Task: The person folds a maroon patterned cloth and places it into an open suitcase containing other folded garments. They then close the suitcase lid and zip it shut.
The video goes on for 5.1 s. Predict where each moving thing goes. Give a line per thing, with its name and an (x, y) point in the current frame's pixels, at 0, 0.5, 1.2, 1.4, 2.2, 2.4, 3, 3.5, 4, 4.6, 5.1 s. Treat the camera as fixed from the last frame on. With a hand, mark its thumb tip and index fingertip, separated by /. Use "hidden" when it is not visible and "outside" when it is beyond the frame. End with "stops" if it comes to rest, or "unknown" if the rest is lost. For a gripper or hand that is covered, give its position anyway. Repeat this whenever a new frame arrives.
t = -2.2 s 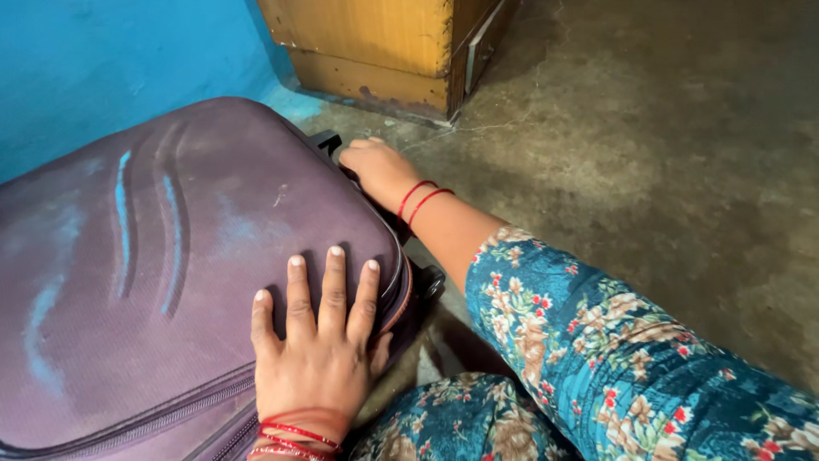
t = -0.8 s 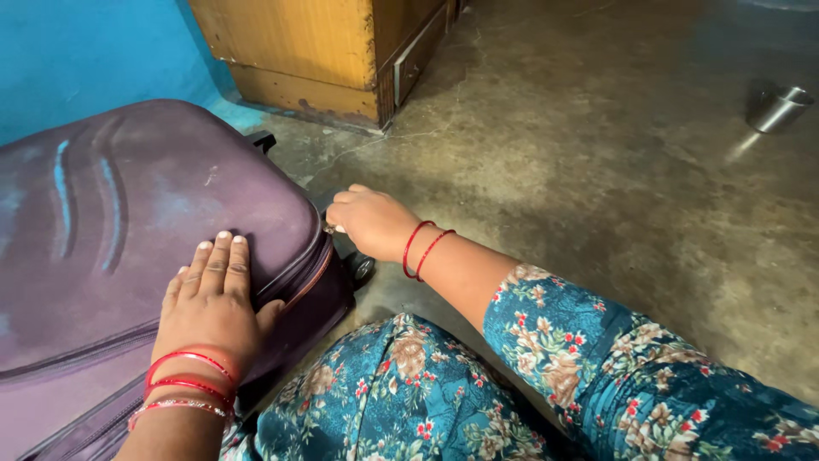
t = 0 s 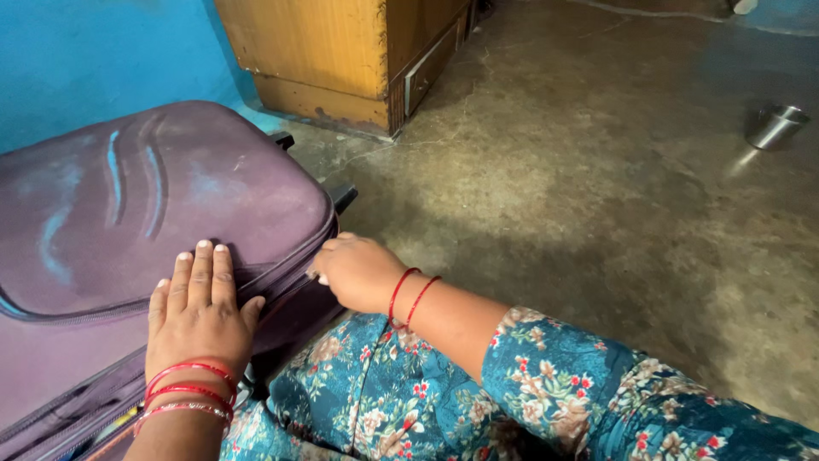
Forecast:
purple wheeled suitcase: (115, 275) (88, 291) (42, 319) (28, 331) (7, 337) (14, 343) (20, 342) (29, 329) (14, 347) (22, 338) (21, 351)
left hand: (260, 298)/(216, 244) (240, 314)/(205, 264) (206, 347)/(194, 292) (185, 369)/(169, 321) (121, 419)/(22, 388) (119, 406)/(14, 367) (188, 423)/(169, 371) (183, 395)/(191, 370) (199, 419)/(193, 364) (209, 377)/(209, 343) (151, 449)/(149, 421)
right hand: (329, 280)/(321, 277) (293, 308)/(297, 299) (248, 367)/(243, 360) (228, 375)/(235, 366) (215, 341)/(231, 340) (213, 334)/(227, 332) (215, 357)/(231, 355) (215, 360)/(230, 354) (216, 368)/(231, 362) (223, 360)/(230, 352) (214, 375)/(236, 367)

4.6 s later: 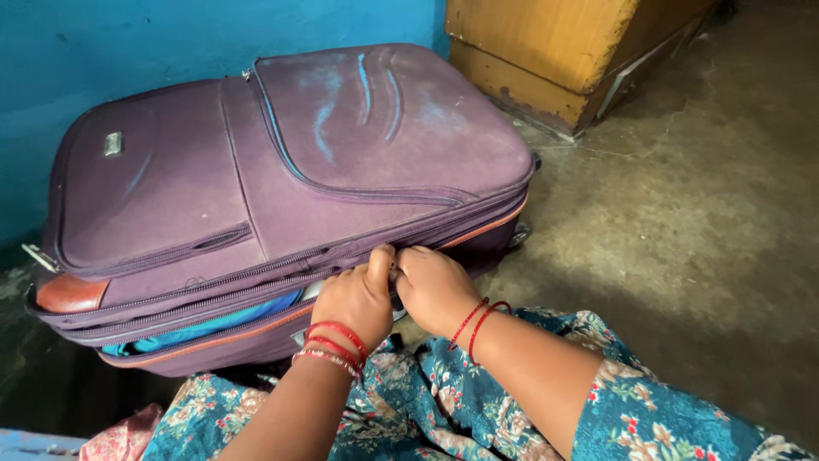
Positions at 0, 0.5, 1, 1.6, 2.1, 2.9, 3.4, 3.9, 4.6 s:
purple wheeled suitcase: (275, 192) (275, 201) (281, 199) (290, 196) (293, 190) (286, 195) (289, 191) (284, 193) (286, 185)
left hand: (378, 281)/(385, 253) (325, 317)/(326, 296) (305, 324)/(307, 294) (173, 345)/(181, 324) (185, 345)/(186, 331) (200, 352)/(192, 354) (245, 351)/(224, 350) (220, 359)/(222, 331) (192, 361)/(204, 346)
right hand: (397, 270)/(399, 267) (391, 278)/(406, 280) (341, 309)/(352, 300) (314, 314)/(323, 303) (218, 351)/(224, 332) (431, 182)/(467, 139) (442, 162)/(467, 116) (399, 188)/(405, 160) (211, 382)/(202, 355)

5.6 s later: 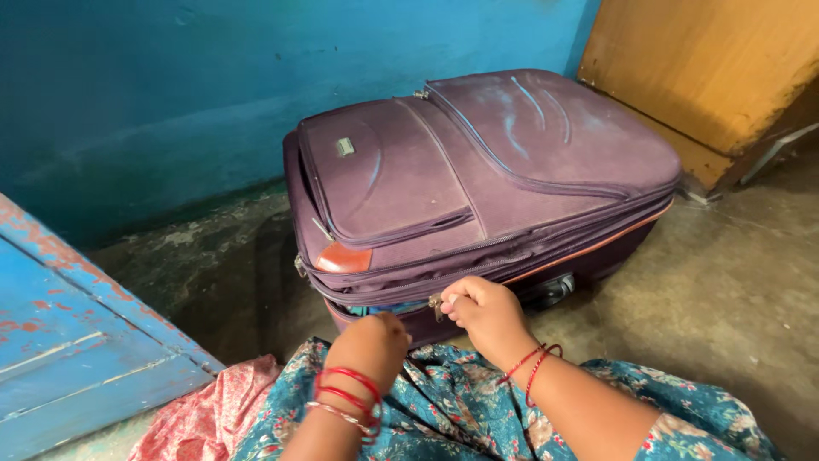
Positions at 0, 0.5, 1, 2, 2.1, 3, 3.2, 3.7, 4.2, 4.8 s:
purple wheeled suitcase: (467, 199) (460, 202) (464, 205) (462, 206) (464, 203) (437, 209) (443, 207) (445, 200) (432, 198) (436, 196)
left hand: (411, 336)/(403, 332) (443, 316)/(423, 320) (429, 318)/(417, 325) (359, 333)/(348, 335) (367, 336)/(360, 333) (339, 322)/(318, 335) (318, 314)/(297, 323) (311, 301)/(303, 309) (309, 305)/(301, 312) (299, 283)/(290, 274)
right hand: (452, 296)/(442, 298) (449, 304)/(443, 306) (446, 309)/(443, 312) (380, 329)/(365, 316) (368, 315)/(350, 297) (373, 306)/(370, 274) (374, 296)/(381, 276) (370, 293)/(375, 279) (387, 285)/(388, 281) (311, 277)/(294, 239)

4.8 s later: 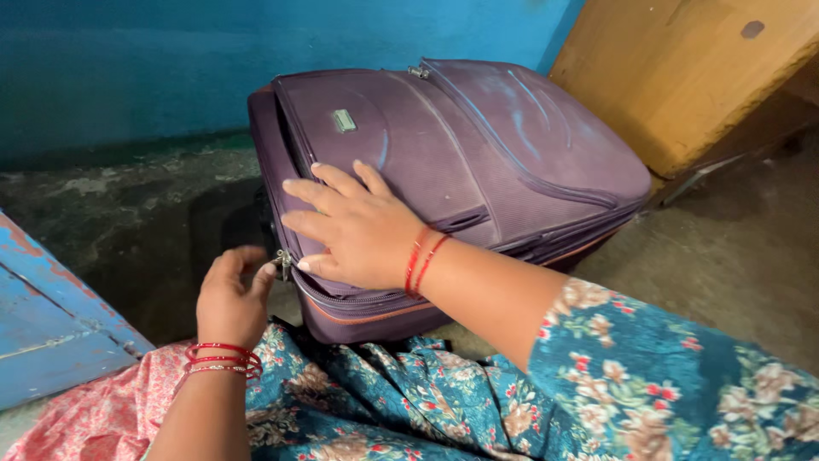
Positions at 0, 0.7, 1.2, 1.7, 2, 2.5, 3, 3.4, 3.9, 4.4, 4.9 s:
purple wheeled suitcase: (442, 192) (441, 190) (449, 189) (449, 187) (456, 183) (458, 183) (461, 185) (462, 185) (462, 186) (453, 186) (467, 185)
left hand: (271, 269)/(260, 257) (284, 258)/(282, 243) (270, 233)/(274, 220) (257, 192)/(259, 189) (286, 235)/(289, 231) (283, 252)/(293, 239) (271, 232)/(270, 210) (265, 222)/(273, 214) (307, 284)/(302, 279) (262, 204)/(260, 202) (286, 259)/(290, 244)
right hand: (305, 268)/(287, 222) (291, 213)/(275, 188) (304, 236)/(290, 217) (307, 230)/(292, 214) stops

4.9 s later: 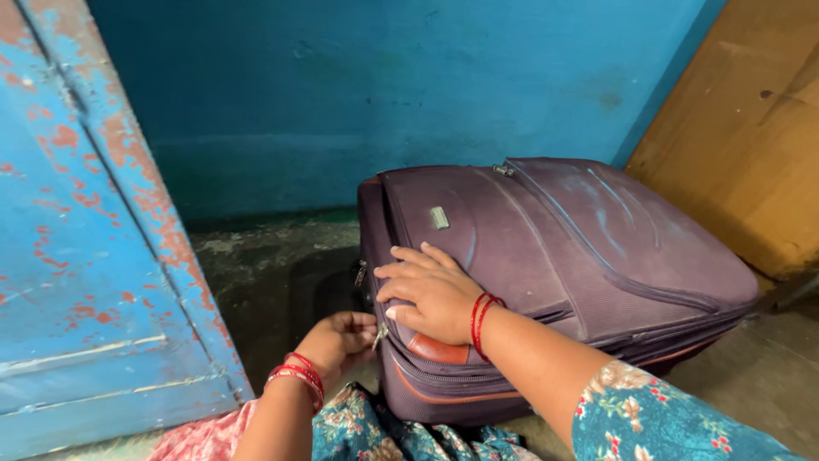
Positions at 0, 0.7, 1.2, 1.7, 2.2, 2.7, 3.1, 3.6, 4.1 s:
purple wheeled suitcase: (544, 282) (537, 278) (527, 272) (502, 271) (519, 252) (539, 278) (533, 273) (528, 266) (534, 254)
left hand: (368, 336)/(372, 321) (376, 342)/(386, 328) (359, 348)/(365, 318) (370, 341)/(387, 316) (361, 265)/(357, 254) (365, 259)/(365, 259) (352, 250)/(354, 252) (350, 237)/(352, 240) (350, 207)/(353, 204)
right hand: (394, 315)/(385, 302) (404, 391)/(387, 337) (420, 362)/(414, 332) (424, 364)/(426, 331) (385, 257)/(377, 224) (393, 258)/(382, 229) (384, 255)/(376, 227) (376, 235)/(377, 200) (376, 233)/(378, 198)

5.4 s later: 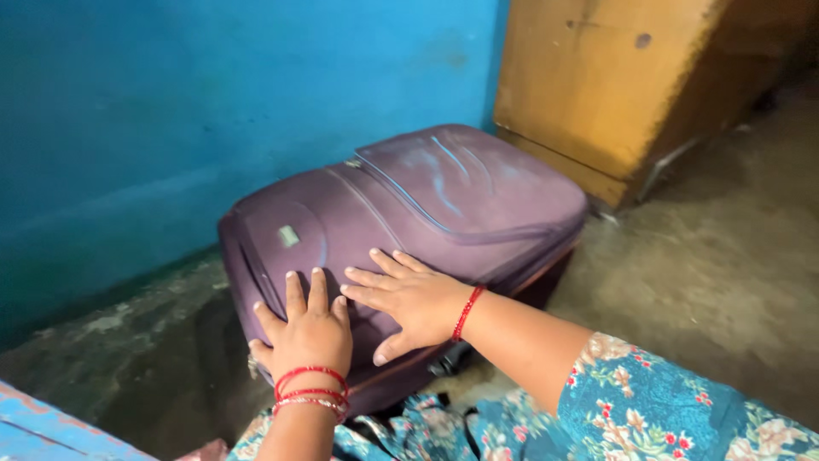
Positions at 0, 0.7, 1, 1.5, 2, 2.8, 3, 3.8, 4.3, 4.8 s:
purple wheeled suitcase: (403, 250) (401, 263) (401, 264) (400, 266) (417, 270) (418, 268) (415, 267) (470, 242) (456, 245) (429, 251)
left hand: (345, 301)/(316, 274) (356, 334)/(342, 302) (345, 333)/(332, 303) (315, 330)/(306, 305) (341, 330)/(327, 300) (427, 326)/(425, 310) (476, 311)/(472, 282) (519, 304)/(516, 268) (486, 267)/(480, 257) (479, 266)/(474, 259)
right hand: (387, 361)/(350, 290) (393, 365)/(367, 306) (384, 365)/(360, 305) (371, 370)/(344, 319) (453, 340)/(437, 291) (485, 315)/(495, 295) (509, 292)/(535, 273) (551, 247)/(595, 236) (516, 273)/(517, 250) (501, 257)/(501, 254)

